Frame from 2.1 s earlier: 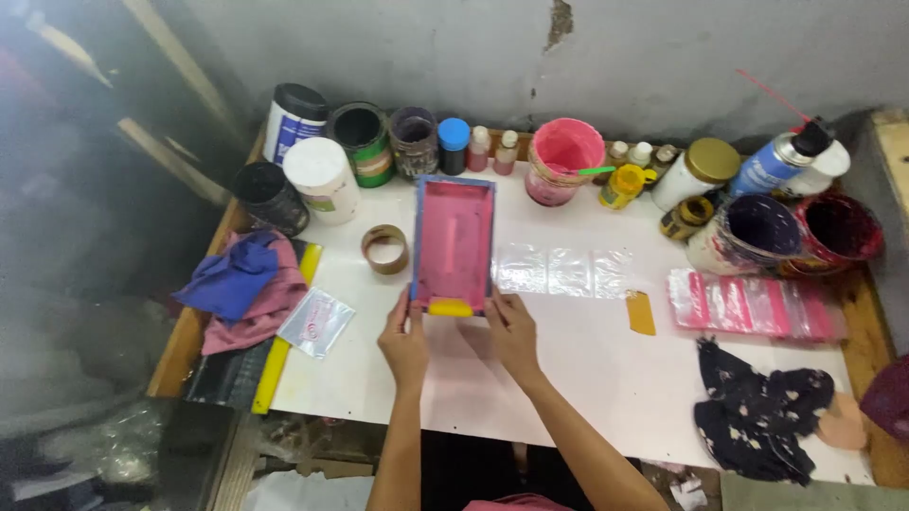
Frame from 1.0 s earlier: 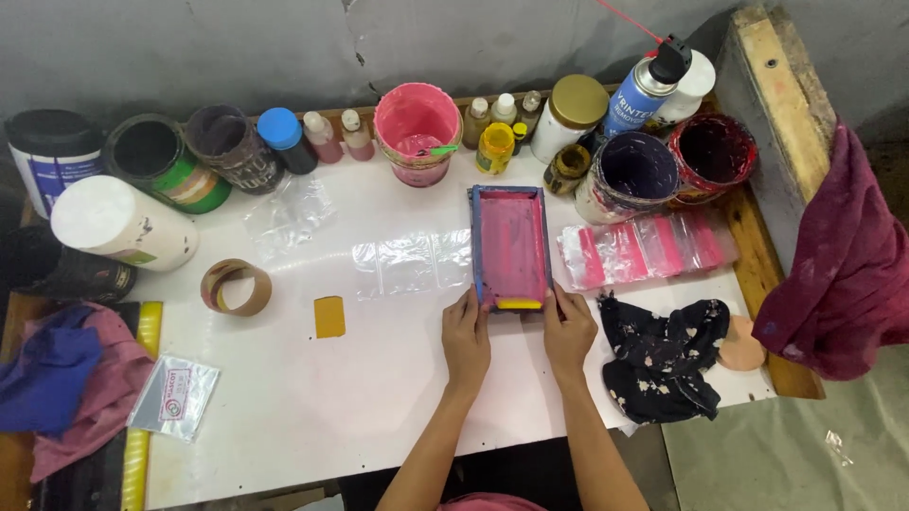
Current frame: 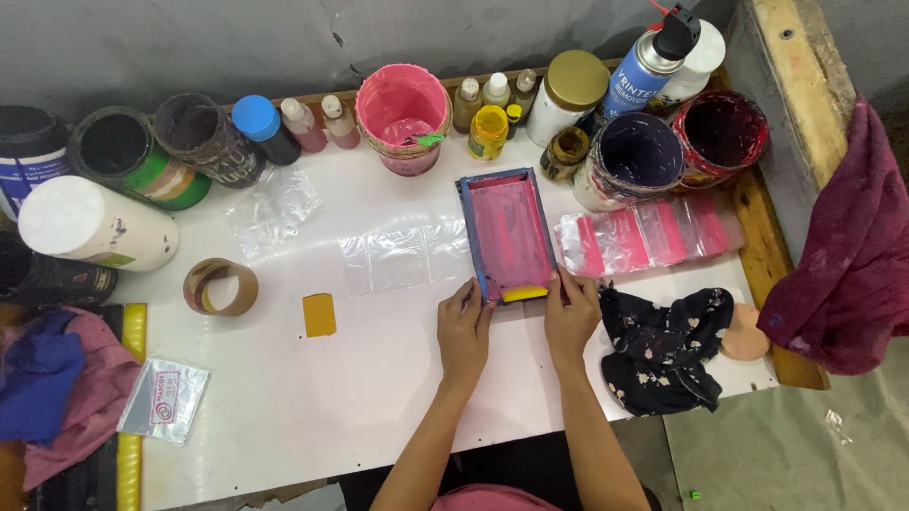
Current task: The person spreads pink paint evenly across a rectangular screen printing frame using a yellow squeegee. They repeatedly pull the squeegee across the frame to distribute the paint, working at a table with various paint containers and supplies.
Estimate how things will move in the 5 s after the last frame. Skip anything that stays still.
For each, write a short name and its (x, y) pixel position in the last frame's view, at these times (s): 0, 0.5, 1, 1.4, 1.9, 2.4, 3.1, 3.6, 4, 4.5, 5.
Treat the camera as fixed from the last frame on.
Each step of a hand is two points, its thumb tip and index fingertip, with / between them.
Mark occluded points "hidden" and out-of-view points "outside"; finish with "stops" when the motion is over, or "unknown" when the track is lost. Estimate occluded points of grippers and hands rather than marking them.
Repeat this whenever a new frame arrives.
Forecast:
green-handled paint spatula: (420, 141) (420, 141) (420, 141) (436, 134) (551, 261) (542, 283) (539, 284) (527, 288) (528, 277) (530, 290) (434, 154)
left hand: (492, 303)/(479, 280) (491, 306)/(476, 282) (474, 311)/(467, 287) (468, 313)/(469, 296) stops
right hand: (555, 276)/(560, 266) (565, 276)/(567, 267) (420, 172)/(465, 104) (438, 126)/(444, 130) (578, 279)/(577, 279) (549, 299)/(552, 295) (546, 306)/(539, 301) (526, 310)/(519, 303) (540, 308)/(517, 305) (543, 338)/(525, 337) (427, 175)/(411, 171)

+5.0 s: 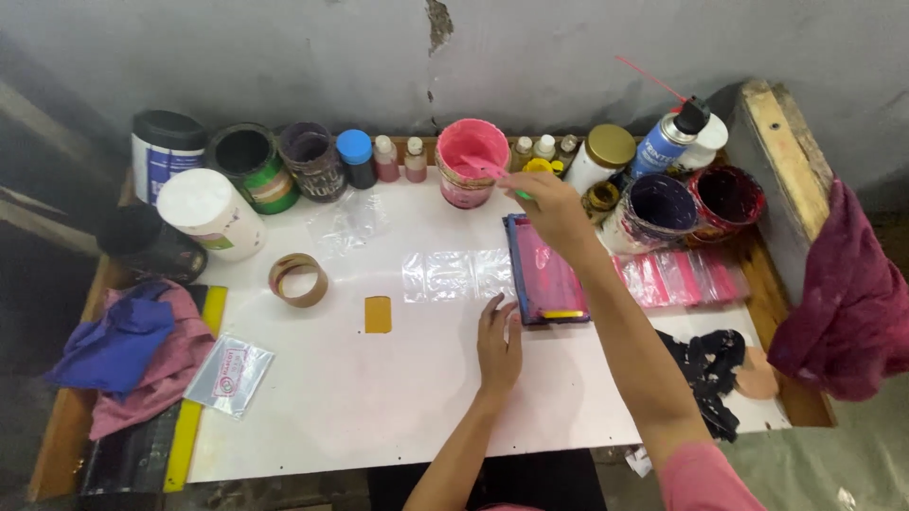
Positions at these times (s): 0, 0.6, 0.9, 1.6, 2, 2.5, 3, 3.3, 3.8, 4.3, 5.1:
small yellow squeegee: (562, 314) (562, 314) (560, 312) (544, 234) (542, 248) (545, 280) (562, 274) (555, 270) (557, 255) (554, 239) (547, 229)
green-handled paint spatula: (504, 182) (503, 163) stops
left hand: (516, 316)/(515, 306) (556, 334)/(514, 279) (558, 336)/(525, 261) (556, 323)/(522, 257) stops
right hand: (508, 189)/(498, 183) (568, 310)/(558, 289) (564, 320)/(557, 309) (550, 237)/(541, 231) (549, 253)/(540, 248) (556, 280)/(546, 279) (557, 284)/(557, 278) (552, 281)/(554, 275) (552, 262)/(554, 263) (548, 244)/(552, 248) (542, 237)/(544, 230)

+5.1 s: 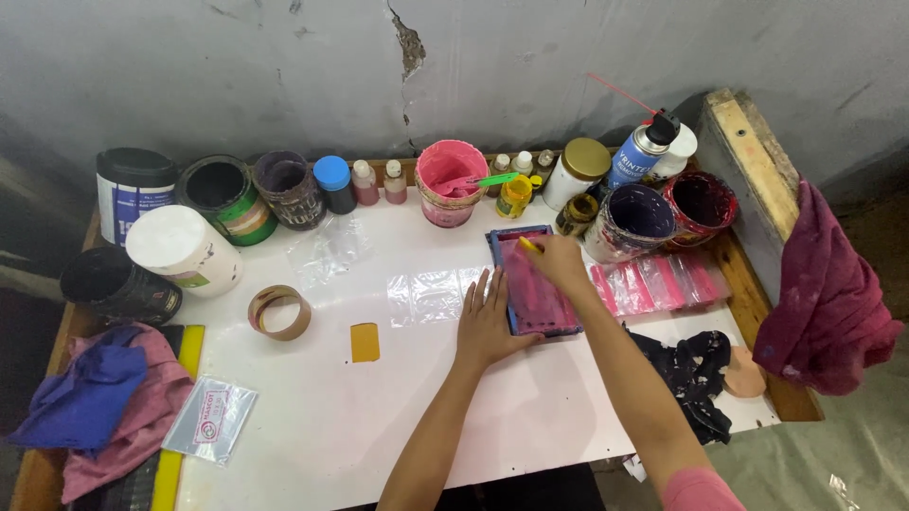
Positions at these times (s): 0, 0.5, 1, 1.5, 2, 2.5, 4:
small yellow squeegee: (530, 246) (524, 263) (529, 304) (532, 261) (533, 263) (547, 314) (545, 287)
right hand: (525, 253)/(526, 246) (531, 266)/(521, 260) (542, 307)/(531, 301) (538, 264)/(532, 261) (536, 265)/(529, 262) (552, 318)/(543, 314) (552, 293)/(547, 288)

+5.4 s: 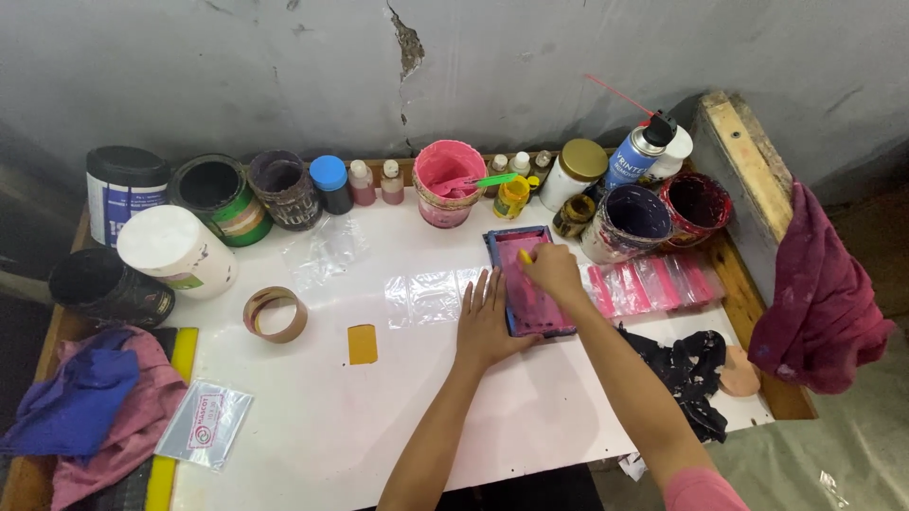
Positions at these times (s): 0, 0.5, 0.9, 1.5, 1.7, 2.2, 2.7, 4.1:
small yellow squeegee: (525, 257) (518, 247) (521, 261) (529, 305) (533, 313) (533, 252) (532, 269) (548, 312)
left hand: (543, 342)/(503, 278) (542, 342)/(504, 276) (547, 343)/(504, 277) (546, 341)/(505, 276) (547, 343)/(505, 276) (543, 342)/(505, 275) (543, 342)/(506, 275) (513, 283)/(503, 259)
right hand: (520, 261)/(529, 264) (524, 250)/(520, 245) (529, 265)/(522, 260) (543, 304)/(532, 305) (547, 312)/(537, 313) (538, 255)/(529, 251) (537, 273)/(529, 270) (554, 315)/(546, 314)

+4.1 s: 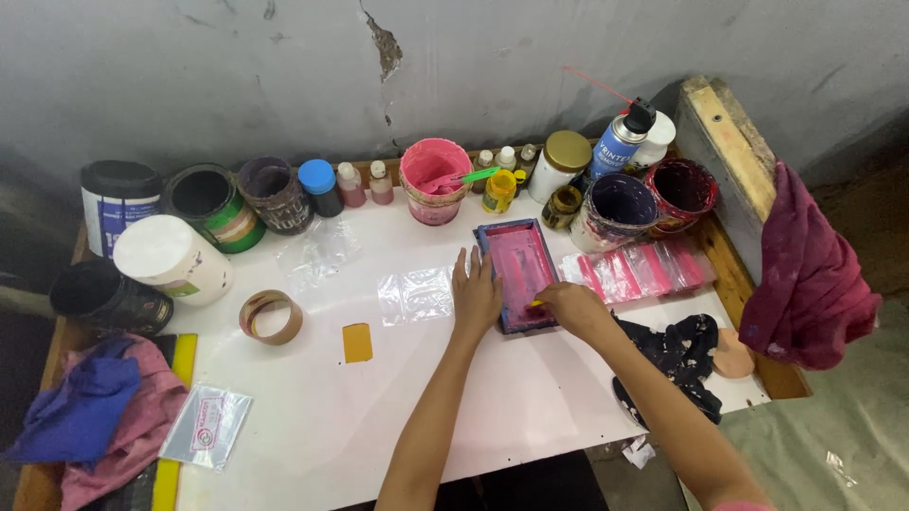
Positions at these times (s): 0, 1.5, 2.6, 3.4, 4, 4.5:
small yellow squeegee: (538, 302) (509, 244) (518, 258) (512, 277) (523, 290) (512, 244)
right hand: (544, 305)/(537, 304) (508, 252)/(519, 252) (511, 260)/(526, 267) (505, 284)/(516, 283) (520, 300)/(533, 296) (513, 251)/(511, 248)

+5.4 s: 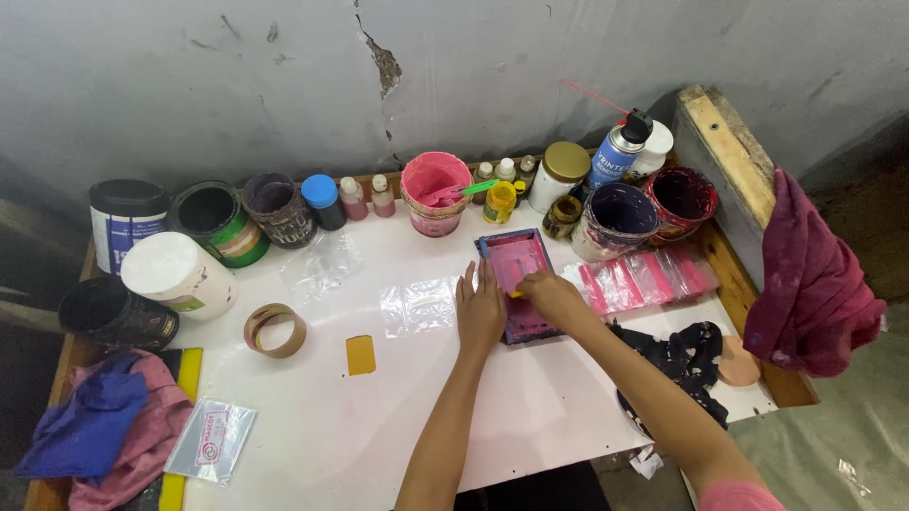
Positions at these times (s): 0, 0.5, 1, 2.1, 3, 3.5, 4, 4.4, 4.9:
small yellow squeegee: (517, 292) (522, 265) (522, 266) (507, 254) (528, 312) (517, 254) (533, 295) (540, 318) (545, 330)
right hand: (525, 293)/(521, 295) (529, 267)/(521, 266) (527, 269)/(521, 268) (512, 258)/(509, 256) (532, 318)/(527, 316) (524, 255)/(517, 255) (537, 298)/(532, 297) (548, 319)/(542, 317) (545, 340)/(542, 324)

